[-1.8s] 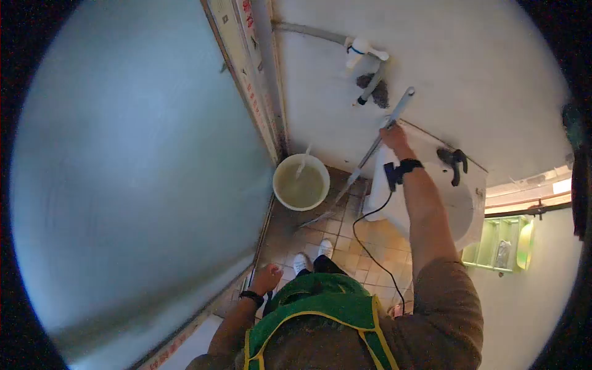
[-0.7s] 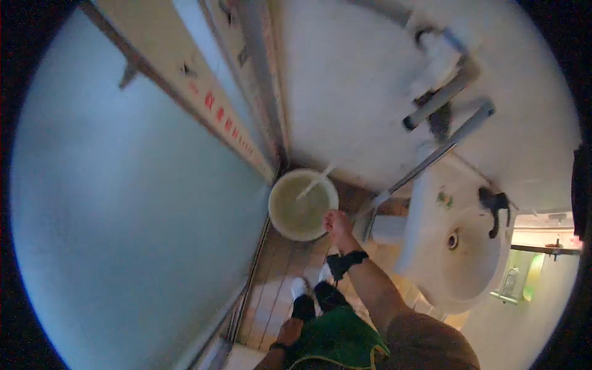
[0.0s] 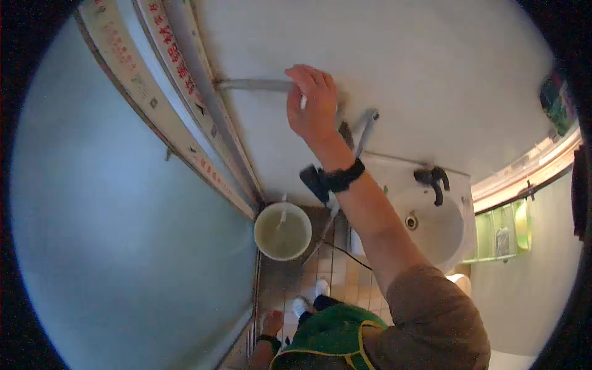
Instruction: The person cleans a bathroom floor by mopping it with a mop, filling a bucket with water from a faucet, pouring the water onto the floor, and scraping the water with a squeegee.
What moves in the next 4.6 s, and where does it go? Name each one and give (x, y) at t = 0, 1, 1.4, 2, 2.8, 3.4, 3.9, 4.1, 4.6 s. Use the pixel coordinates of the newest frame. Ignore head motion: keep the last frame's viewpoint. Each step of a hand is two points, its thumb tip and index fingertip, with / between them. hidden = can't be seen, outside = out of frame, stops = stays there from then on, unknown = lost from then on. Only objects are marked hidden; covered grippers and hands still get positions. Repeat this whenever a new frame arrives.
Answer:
white plastic bucket with dark base band: (283, 231) (284, 235) (291, 252) (375, 311) (465, 354) (447, 359) (409, 365) outside outside
left hand: (280, 315)/(281, 317) (273, 258)/(271, 256) (265, 272)/(265, 274) (365, 314)/(359, 313) (463, 349)/(461, 348) (444, 354)/(444, 351) (415, 362)/(413, 359) outside outside
right hand: (291, 92)/(301, 61) (302, 249)/(301, 249) (305, 277)/(304, 273) (362, 330)/(357, 328) outside/(450, 367) outside outside outside outside

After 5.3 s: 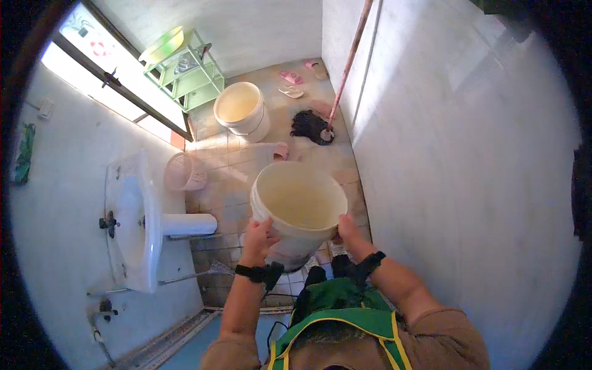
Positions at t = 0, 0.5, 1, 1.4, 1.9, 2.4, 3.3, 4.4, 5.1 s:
white plastic bucket with dark base band: (298, 211) (260, 221) (234, 123) (223, 87) (204, 88) (197, 44) (199, 40) (179, 92) (165, 75)
left hand: (269, 218)/(267, 222) (230, 229)/(230, 235) (207, 134)/(208, 143) (197, 96)/(199, 104) (179, 85)/(181, 92) (187, 34)/(186, 39) (191, 29)/(193, 35) (163, 90)/(167, 95) (153, 72)/(155, 75)
right hand: (339, 213)/(335, 211) (300, 223)/(295, 226) (277, 127)/(274, 135) (264, 82)/(264, 89) (241, 82)/(242, 93) (229, 41)/(226, 49) (233, 19)/(231, 28) (202, 78)/(206, 86) (182, 68)/(185, 72)

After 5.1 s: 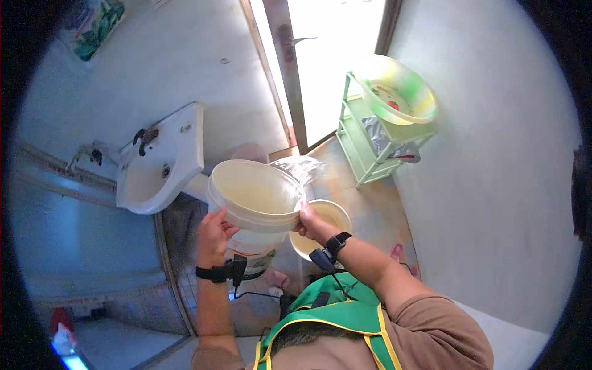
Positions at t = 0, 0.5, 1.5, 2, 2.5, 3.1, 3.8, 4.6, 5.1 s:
white plastic bucket with dark base band: (255, 203) (207, 271) (181, 293) (177, 271) (176, 301) (187, 337) (202, 359) (193, 336) (193, 310)
left hand: (224, 211)/(226, 212) (183, 292)/(191, 289) (166, 305)/(171, 305) (152, 272)/(160, 274) (166, 319)/(172, 317) (186, 356)/(192, 357) outside (196, 342)/(202, 343) (190, 316)/(196, 321)
right hand: (303, 199)/(292, 213) (239, 252)/(240, 255) (207, 269)/(209, 280) (207, 245)/(207, 258) (190, 274)/(196, 277) (208, 312)/(212, 307) (206, 341)/(213, 341) (199, 328)/(208, 330) (206, 304)/(214, 307)

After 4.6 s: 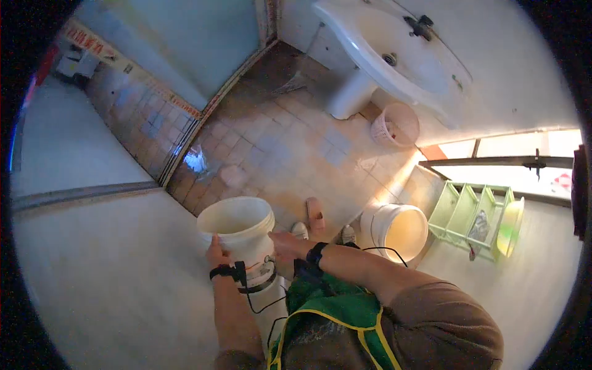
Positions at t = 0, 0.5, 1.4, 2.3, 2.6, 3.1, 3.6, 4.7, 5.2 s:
long-handled floor squeegee: (313, 42) (313, 42) (313, 42) (313, 42) (338, 7) (317, 15) (223, 65) (254, 157) (230, 158)
white plastic bucket with dark base band: (240, 236) (280, 212) (386, 164) stops
left hand: (215, 235)/(221, 240) (268, 209)/(263, 219) (289, 314)/(287, 315) (208, 239)/(213, 240) (219, 203)/(221, 207) (240, 144)/(237, 152) (158, 103)/(138, 107) (194, 156)/(192, 155) (180, 160)/(177, 160)
right hand: (267, 236)/(271, 243) (312, 216)/(307, 224) (378, 185)/(381, 188) outside outside outside (52, 97)/(55, 87) (174, 127)/(183, 138) (149, 136)/(153, 136)

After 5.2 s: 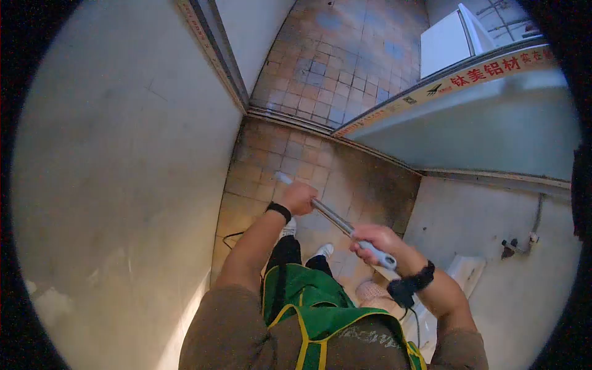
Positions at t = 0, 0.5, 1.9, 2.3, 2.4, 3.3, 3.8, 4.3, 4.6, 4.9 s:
long-handled floor squeegee: (305, 197) (300, 196) (353, 229) (335, 251) (319, 249) (387, 267) (384, 288) (415, 274) (401, 307) (361, 296)
left hand: (312, 207)/(311, 203) (310, 206)/(309, 203) (360, 262)/(362, 260) (344, 272)/(340, 269) (331, 269)/(327, 267) (369, 267)/(373, 262) (367, 288)/(366, 281) (398, 276)/(400, 270) (389, 298)/(399, 286) (334, 182)/(340, 176)
right hand: (356, 237)/(355, 242) (352, 238)/(351, 242) (385, 308)/(380, 299) (373, 321)/(369, 306) (363, 313)/(357, 300) (411, 310)/(406, 306) (407, 333)/(402, 323) (423, 320)/(421, 317) (379, 351)/(377, 344) (322, 343)/(319, 343)

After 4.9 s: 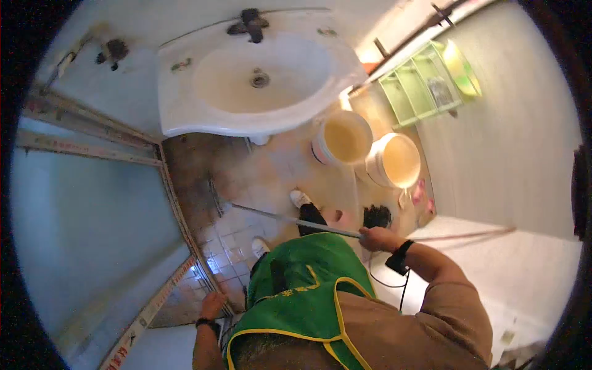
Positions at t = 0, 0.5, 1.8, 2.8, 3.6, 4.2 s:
long-handled floor squeegee: (291, 220) (365, 278) (303, 250) (295, 302) (279, 307) (246, 292)
left hand: (224, 299)/(217, 294) (222, 298)/(221, 297) (247, 334)/(248, 336) (197, 318)/(198, 322) (193, 312)/(194, 314) (191, 315)/(191, 314)
right hand: (361, 241)/(364, 237) (413, 325)/(414, 323) (355, 277)/(357, 276) (346, 340)/(348, 332) (327, 346)/(328, 339) (292, 326)/(288, 316)

